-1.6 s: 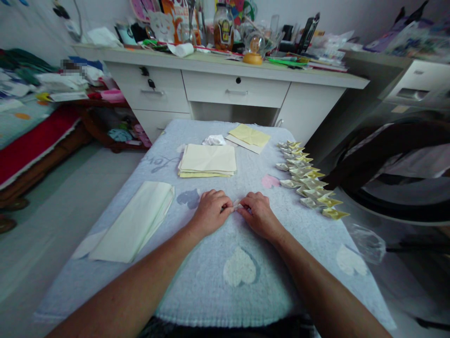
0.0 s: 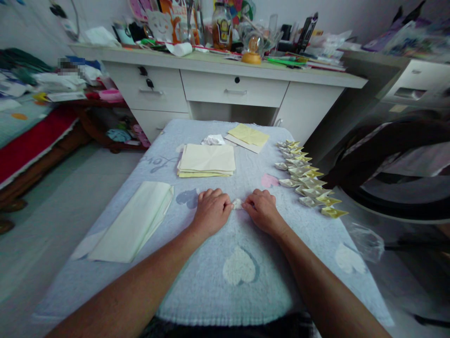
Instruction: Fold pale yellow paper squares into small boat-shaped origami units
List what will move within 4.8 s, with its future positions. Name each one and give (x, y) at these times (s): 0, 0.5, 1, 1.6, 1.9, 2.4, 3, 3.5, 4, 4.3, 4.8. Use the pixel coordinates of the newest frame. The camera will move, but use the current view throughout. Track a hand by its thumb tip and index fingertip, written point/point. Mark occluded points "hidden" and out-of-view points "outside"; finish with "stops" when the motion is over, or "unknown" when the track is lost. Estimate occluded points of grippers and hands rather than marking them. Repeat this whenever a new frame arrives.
left hand: (231, 205)/(228, 208) (231, 205)/(227, 207) (231, 207)/(229, 206) (232, 207)/(231, 206) (235, 211)/(237, 204) (233, 203)/(231, 207) (234, 202)/(233, 207) (234, 203)/(233, 206) (236, 209)/(235, 208) stops

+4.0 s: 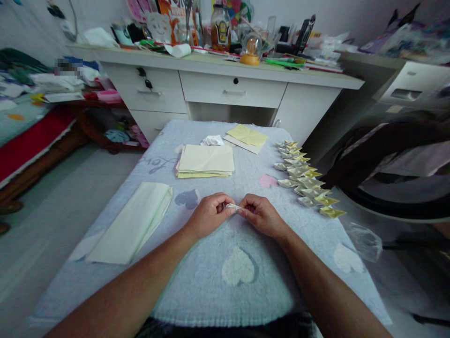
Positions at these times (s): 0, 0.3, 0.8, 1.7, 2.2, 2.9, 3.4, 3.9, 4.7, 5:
small folded pale paper piece: (234, 207) (234, 206) (234, 210) (231, 207) (229, 208) (231, 204) (232, 203) (234, 205) (238, 217) (237, 211)
left hand: (235, 210)/(234, 209) (234, 206)/(232, 210) (236, 208)/(234, 211) (234, 203)/(232, 207) (230, 200)/(229, 203) (232, 204)/(229, 205) (234, 206)/(227, 210) (236, 210)/(225, 214) (239, 220)/(227, 222) (240, 217)/(234, 210)

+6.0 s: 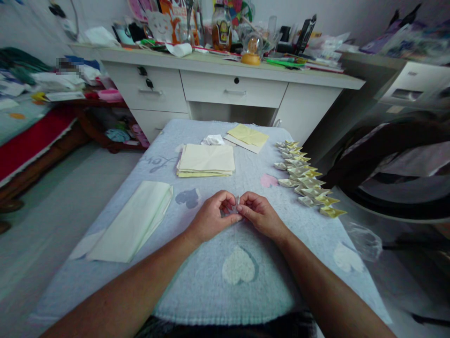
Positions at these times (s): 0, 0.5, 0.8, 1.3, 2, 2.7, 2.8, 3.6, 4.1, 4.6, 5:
left hand: (240, 216)/(234, 208) (238, 214)/(233, 205) (238, 213)/(232, 204) (238, 212)/(232, 202) (237, 211)/(233, 200) (234, 202)/(231, 198) (232, 199)/(231, 197) (239, 212)/(233, 205) (240, 214)/(233, 213) (237, 209)/(235, 211) (233, 206)/(233, 204)
right hand: (236, 208)/(242, 210) (236, 207)/(242, 211) (236, 206)/(242, 209) (237, 206)/(242, 209) (237, 205)/(242, 207) (244, 207)/(236, 202) (244, 210)/(234, 202) (237, 206)/(240, 210) (237, 206)/(240, 211) (237, 205)/(240, 210) (238, 207)/(242, 203)

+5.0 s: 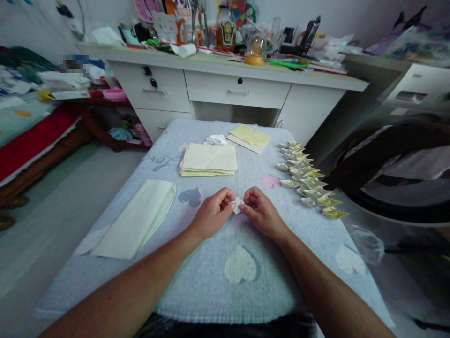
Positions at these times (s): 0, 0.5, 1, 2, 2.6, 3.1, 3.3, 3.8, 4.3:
small folded pale paper piece: (238, 205) (239, 210) (238, 214) (238, 215) (236, 214) (239, 212) stops
left hand: (235, 206)/(235, 203) (232, 215)/(237, 210) (236, 217)/(238, 213) (234, 215)/(236, 219) (234, 217)/(234, 217) (232, 214)/(235, 219) (233, 215)/(236, 218) (236, 214)/(235, 218) (236, 212)/(234, 216)
right hand: (240, 206)/(245, 203) (248, 215)/(240, 207) (243, 221)/(240, 212) (242, 218)/(238, 216) (241, 215)/(235, 216) (247, 217)/(244, 213) (246, 215)/(243, 216) (245, 213)/(244, 216) (244, 211)/(243, 214)

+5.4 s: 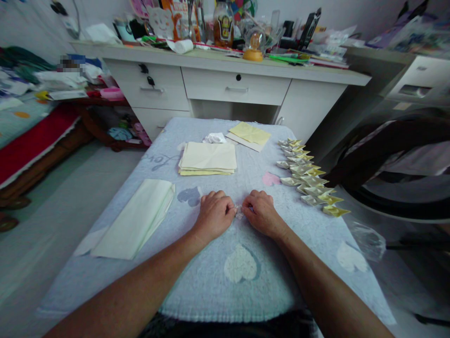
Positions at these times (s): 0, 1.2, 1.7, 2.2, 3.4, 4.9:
left hand: (233, 209)/(231, 213) (236, 211)/(235, 209) stops

